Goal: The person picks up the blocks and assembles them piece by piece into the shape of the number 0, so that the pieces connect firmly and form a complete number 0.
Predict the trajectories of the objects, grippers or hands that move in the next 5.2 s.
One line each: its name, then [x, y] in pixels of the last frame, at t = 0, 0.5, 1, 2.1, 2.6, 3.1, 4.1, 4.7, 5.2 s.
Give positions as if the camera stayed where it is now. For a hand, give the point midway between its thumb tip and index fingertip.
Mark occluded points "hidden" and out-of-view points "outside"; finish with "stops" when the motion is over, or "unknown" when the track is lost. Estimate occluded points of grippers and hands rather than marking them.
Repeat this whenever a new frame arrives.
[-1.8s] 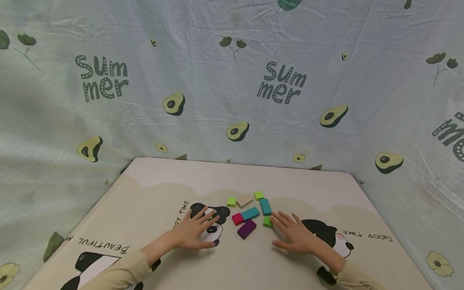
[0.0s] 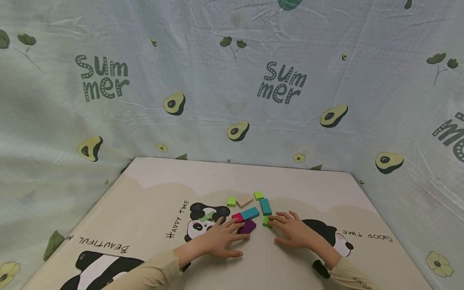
purple rectangular block: [248, 227] [249, 229] [251, 237] stops
green square block: [267, 221] [267, 221] [268, 220] [267, 230] [267, 233] stops
right hand: [267, 231] [267, 230] [268, 231] [268, 241] [267, 244] stops

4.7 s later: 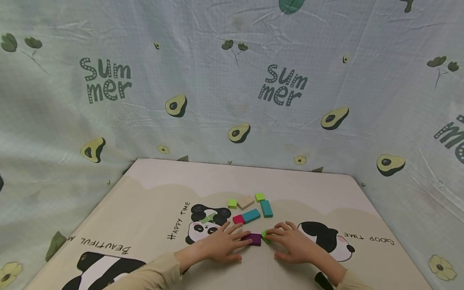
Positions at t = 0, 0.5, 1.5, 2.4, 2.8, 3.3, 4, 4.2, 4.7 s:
red square block: [239, 219] [239, 219] [239, 220] [237, 227] [237, 229] stops

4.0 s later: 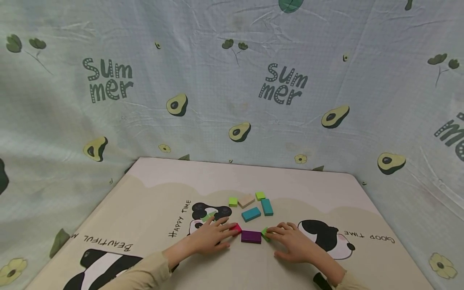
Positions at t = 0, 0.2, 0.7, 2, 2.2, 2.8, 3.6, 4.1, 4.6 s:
right hand: [266, 244] [266, 244] [266, 244] [265, 241] [265, 240] [269, 221] [266, 211] [265, 213] [265, 217]

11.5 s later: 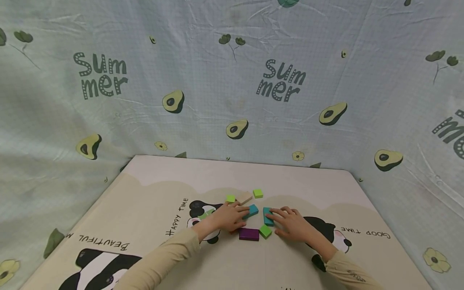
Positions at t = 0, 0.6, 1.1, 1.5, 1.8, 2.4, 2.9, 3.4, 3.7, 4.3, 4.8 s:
teal rectangular block: [250, 211] [241, 210] [233, 211] stops
left hand: [245, 217] [237, 217] [230, 219] [229, 220] [228, 220] [229, 220] [228, 221] [226, 221] [224, 222] [226, 221] [229, 216]

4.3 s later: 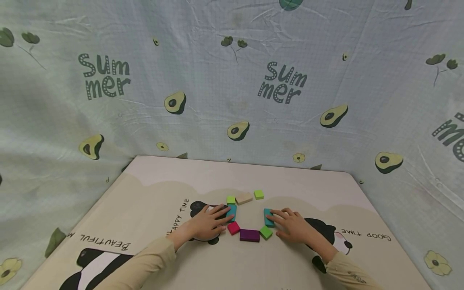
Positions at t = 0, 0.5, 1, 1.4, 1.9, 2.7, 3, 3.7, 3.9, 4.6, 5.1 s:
green square block: [259, 194] [259, 194] [259, 194] [259, 194] [259, 194] [259, 194] [258, 195] [257, 196] [259, 197] [264, 200] [266, 203]
right hand: [268, 225] [268, 224] [268, 225] [268, 225] [267, 223] [260, 197] [256, 195] [255, 195] [256, 196] [262, 202] [262, 204]

